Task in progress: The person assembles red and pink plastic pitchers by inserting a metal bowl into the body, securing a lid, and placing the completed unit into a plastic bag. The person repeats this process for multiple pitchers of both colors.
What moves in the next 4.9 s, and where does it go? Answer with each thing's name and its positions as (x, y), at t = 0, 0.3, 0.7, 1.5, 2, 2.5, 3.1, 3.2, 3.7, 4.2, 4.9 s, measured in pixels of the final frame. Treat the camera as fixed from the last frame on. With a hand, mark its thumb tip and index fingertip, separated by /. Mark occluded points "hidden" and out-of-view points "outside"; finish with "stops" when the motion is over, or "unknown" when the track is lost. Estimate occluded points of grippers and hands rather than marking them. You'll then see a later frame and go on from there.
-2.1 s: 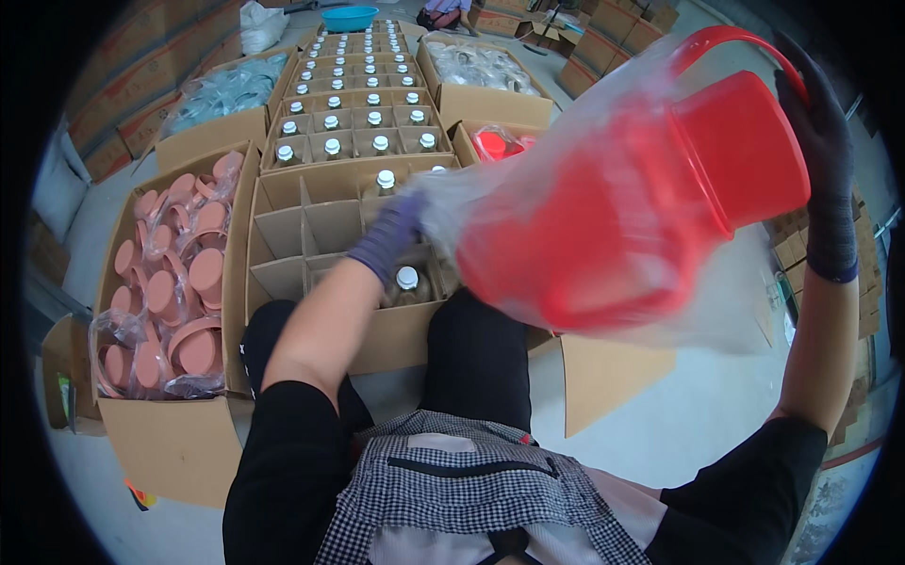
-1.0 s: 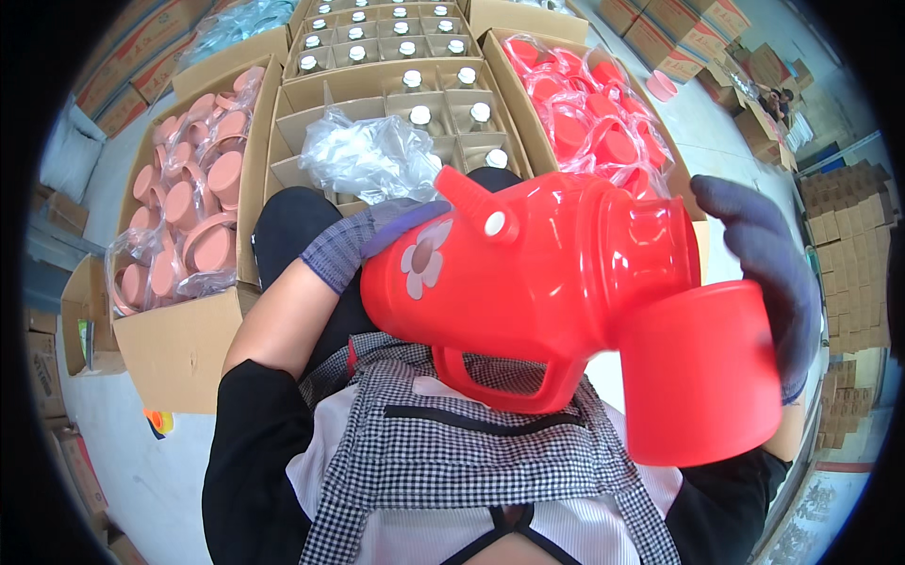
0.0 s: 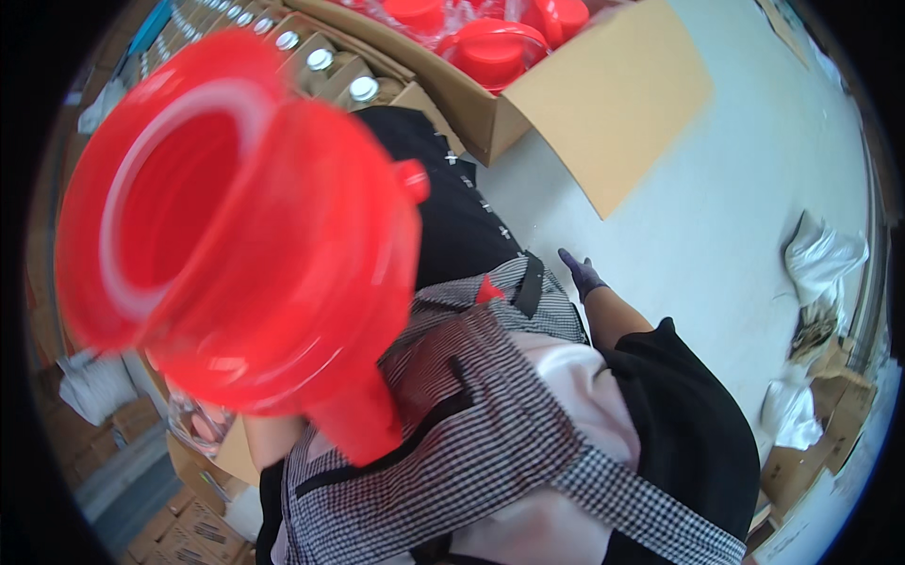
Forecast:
red pitcher body with flower print: (276, 261) (214, 275) (246, 233) (423, 236) (395, 237) (357, 297) (171, 254) (186, 259) (225, 291) (207, 321) (216, 287)
red cup-shaped lid: (537, 277) (541, 268) (538, 262) (589, 130) (510, 85) (565, 39) (375, 272) (345, 304) (307, 343) hidden hidden
red round base cap with black center: hidden hidden hidden (312, 329) (311, 337) (304, 364) (85, 235) (96, 192) (193, 232) (169, 235) (206, 172)
left hand: (257, 256)/(269, 228) (249, 255)/(262, 231) (251, 252)/(268, 229) (307, 244)/(328, 214) (296, 258)/(317, 219) (297, 269)/(304, 226) (82, 243)/(100, 187) (89, 210)/(101, 174) (171, 257)/(191, 245) (144, 267)/(112, 203) (138, 226)/(171, 188)
right hand: (558, 250)/(582, 256) (536, 296)/(563, 297) (532, 267)/(558, 235) (820, 472)/outside unknown

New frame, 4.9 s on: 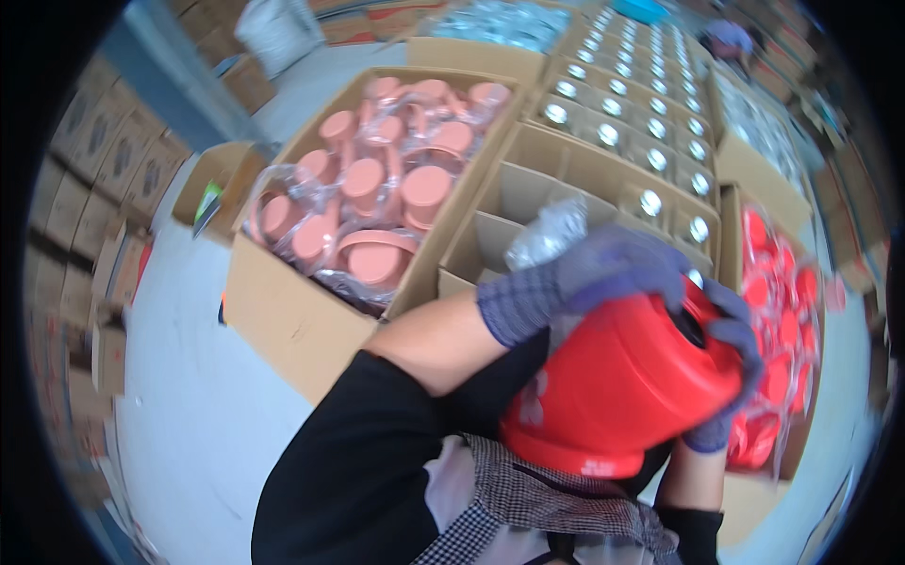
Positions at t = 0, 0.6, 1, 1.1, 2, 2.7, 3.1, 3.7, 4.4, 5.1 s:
red pitcher body with flower print: (594, 403) (628, 383) (628, 383) (628, 383) (628, 383) (628, 383) (628, 383) (628, 383) (611, 439) (591, 411)
clear plastic bag: (549, 233) (549, 233) (549, 233) (549, 233) (529, 256) (593, 251) (639, 245) (703, 228) stops
red round base cap with black center: (679, 339) (699, 205) (662, 188) (685, 210) (666, 279) (666, 300) stops
shiny silver flask liner: hidden hidden hidden hidden hidden (534, 287) (567, 290) (749, 183) (722, 316) (636, 362)
left hand: (660, 288)/(675, 306) (691, 253)/(703, 181) (672, 227)/(667, 203) (682, 236)/(674, 201) (564, 253)/(570, 247) (550, 274)/(545, 261) (557, 304)/(573, 273) (729, 139)/(733, 70) (667, 460)/(653, 217) (598, 373)/(669, 305)
right hand: (756, 379)/(725, 318) (669, 213)/(664, 194) (664, 215)/(672, 185) (694, 195)/(671, 196) (662, 274)/(675, 270) (634, 289)/(632, 249) (694, 245)/(684, 214) (675, 253)/(637, 220) (733, 398)/(737, 284) (669, 442)/(703, 371)

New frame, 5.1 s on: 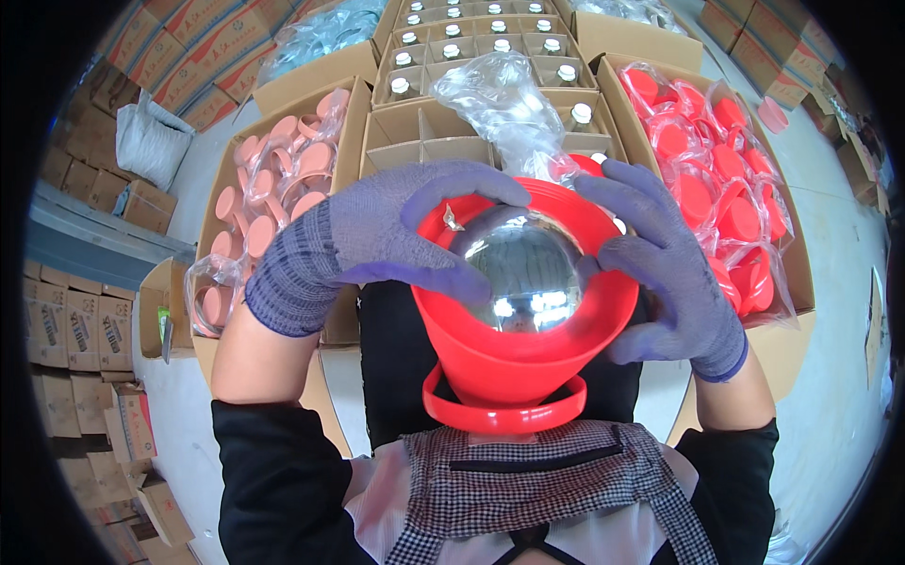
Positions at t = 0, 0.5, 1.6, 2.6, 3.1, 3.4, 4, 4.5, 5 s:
red pitcher body with flower print: (516, 339) (533, 337) (504, 362) (511, 352) (496, 318) (482, 321) (512, 295) (503, 311) (511, 303)
red cup-shaped lid: hidden hidden hidden hidden (493, 407) (501, 419) (522, 386) (515, 406) (521, 398)
red round base cap with black center: (584, 169) (585, 182) (489, 188) (520, 239) (503, 208) (483, 212) (515, 187) (510, 196) (520, 192)
shiny silver flask liner: (519, 271) (498, 283) (507, 310) hidden hidden hidden hidden hidden hidden
left hand: (464, 303)/(514, 198) (459, 321)/(494, 210) (340, 197)/(337, 147) (455, 366)/(516, 231) (436, 201)/(440, 132) (356, 160)/(457, 148) (526, 230)/(507, 140) (436, 161)/(486, 153) (459, 144)/(479, 101)
right hand: (601, 337)/(604, 244) (602, 199)/(599, 162) (624, 170)/(617, 129) (573, 205)/(533, 182) (614, 210)/(541, 168) (543, 291)/(511, 213) (570, 149)/(527, 140) (570, 201)/(549, 158) (587, 180)/(548, 135)

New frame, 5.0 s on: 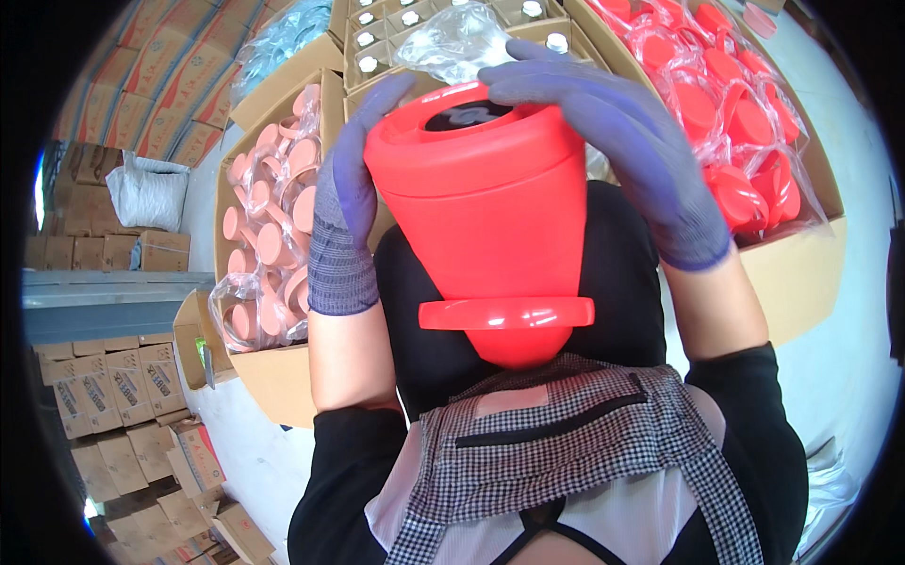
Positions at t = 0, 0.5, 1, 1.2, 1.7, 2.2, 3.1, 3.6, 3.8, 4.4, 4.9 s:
red pitcher body with flower print: (495, 247) (538, 272) (533, 259) (516, 277) (531, 261) (471, 336) (500, 352) (438, 340) (448, 327) (470, 327) (470, 327)
red cup-shaped lid: (519, 347) (534, 368) (534, 362) (536, 369) (534, 368) hidden hidden hidden hidden hidden hidden
clear plastic bag: (455, 42) (455, 42) (455, 42) (455, 42) (455, 42) (455, 42) (455, 42) (455, 42) (455, 42) (443, 91) (418, 94)
red round base cap with black center: (471, 130) (573, 167) (563, 135) (547, 152) (597, 122) (529, 269) (483, 343) (333, 326) (485, 254) (465, 214) (465, 214)
left hand: (385, 101)/(404, 55) (417, 155)/(426, 97) (408, 160)/(417, 122) (357, 155)/(408, 139) (466, 175)/(463, 142) (543, 178)/(564, 157) (555, 210)/(576, 184) (485, 185)/(504, 161) (492, 180)/(506, 159) (397, 83)/(417, 84) (367, 195)/(356, 162)
right hand: (535, 97)/(482, 63) (539, 40)/(474, 55) (507, 79)/(468, 73) (528, 151)/(506, 110) (515, 99)/(480, 102) (625, 279)/(586, 167) (560, 329)/(510, 347) (498, 313)/(475, 258) (405, 42)/(414, 7) (516, 157)/(499, 115) (539, 127)/(534, 101)

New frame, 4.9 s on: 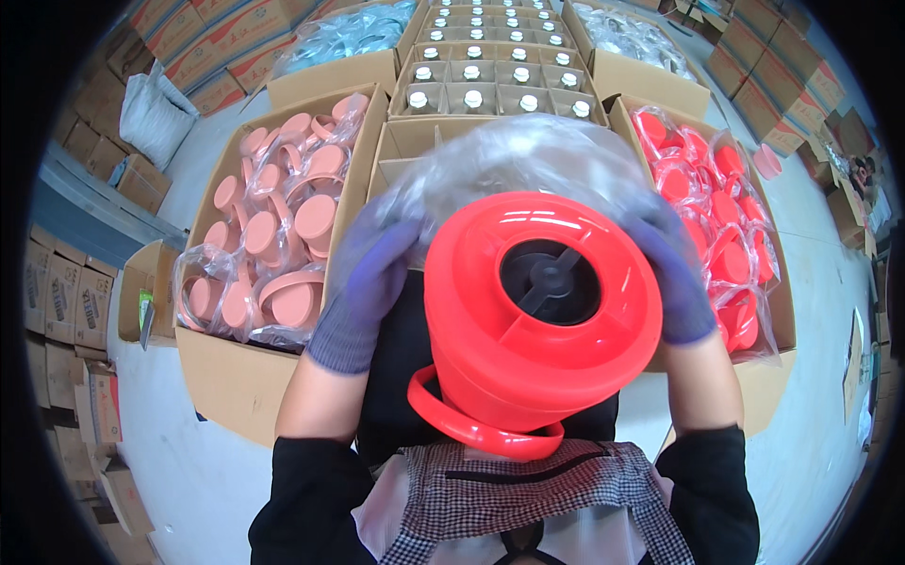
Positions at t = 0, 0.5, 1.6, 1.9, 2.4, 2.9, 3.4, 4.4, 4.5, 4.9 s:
red pitcher body with flower print: (502, 388) (502, 388) (529, 324) (512, 311) (407, 373) (404, 352) (402, 364) (406, 347) (406, 342) (401, 347)
red cup-shaped lid: hidden hidden (491, 475) (284, 319) (233, 378) (226, 341) (227, 348) (229, 332) (230, 326) (226, 334)
clear plastic bag: (516, 162) (528, 263) (533, 192) (618, 272) (544, 336) (532, 307) (526, 299) (538, 319) (541, 316) (533, 302)
red round base cap with black center: (544, 294) (544, 294) (590, 130) (628, 327) (541, 386) (540, 368) (541, 374) (544, 364) stops
left hand: (438, 237)/(436, 199) (432, 422)/(442, 390) (305, 369)/(305, 344) (156, 365)/(154, 350) (150, 390)/(155, 387) (156, 350)/(166, 331) (159, 351)/(172, 335) (168, 330)/(186, 305) (175, 332)/(190, 306) (174, 335)/(189, 309)
right hand: (612, 239)/(606, 211) (569, 396)/(557, 374) (579, 317)/(565, 302) (672, 276)/(660, 295) (586, 337)/(595, 300) (560, 416)/(553, 405) (536, 437)/(528, 430) (534, 434)/(545, 413) (538, 431)/(549, 410) (535, 433)/(535, 423)

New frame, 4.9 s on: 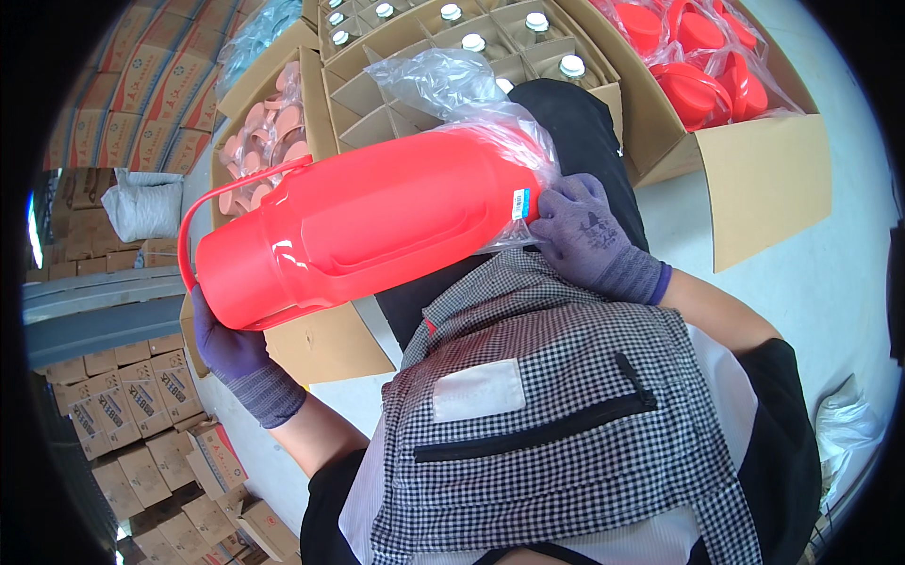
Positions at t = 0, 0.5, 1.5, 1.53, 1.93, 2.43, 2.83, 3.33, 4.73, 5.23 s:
red pitcher body with flower print: (389, 215) (389, 219) (393, 214) (393, 215) (393, 213) (378, 197) (355, 242) (344, 287) (322, 375) (361, 265)
red cup-shaped lid: (243, 273) (243, 271) (249, 271) (249, 273) (250, 271) (232, 238) (241, 173) (261, 169) (295, 297) (276, 107)
clear plastic bag: (474, 116) (476, 115) (494, 127) (493, 127) (489, 119) (474, 111) (496, 287) (430, 293) (526, 139) (244, 13)
red round base cap with black center: (523, 175) (524, 178) (526, 175) (525, 175) (523, 169) (505, 163) hidden hidden hidden hidden
left hand: (202, 291)/(210, 269) (209, 288)/(211, 267) (207, 293)/(215, 272) (208, 294)/(216, 273) (204, 296)/(212, 274) (139, 293)/(144, 260) (99, 182)/(113, 162) (138, 128)/(167, 114) (150, 275)/(223, 106) (194, 20)/outside
right hand: (543, 241)/(539, 232) (538, 246)/(541, 237) (563, 250)/(564, 244) (565, 243)/(567, 237) (526, 255)/(539, 251) (535, 242)/(529, 231) (509, 314)/(526, 278) (436, 236)/(463, 188) unknown

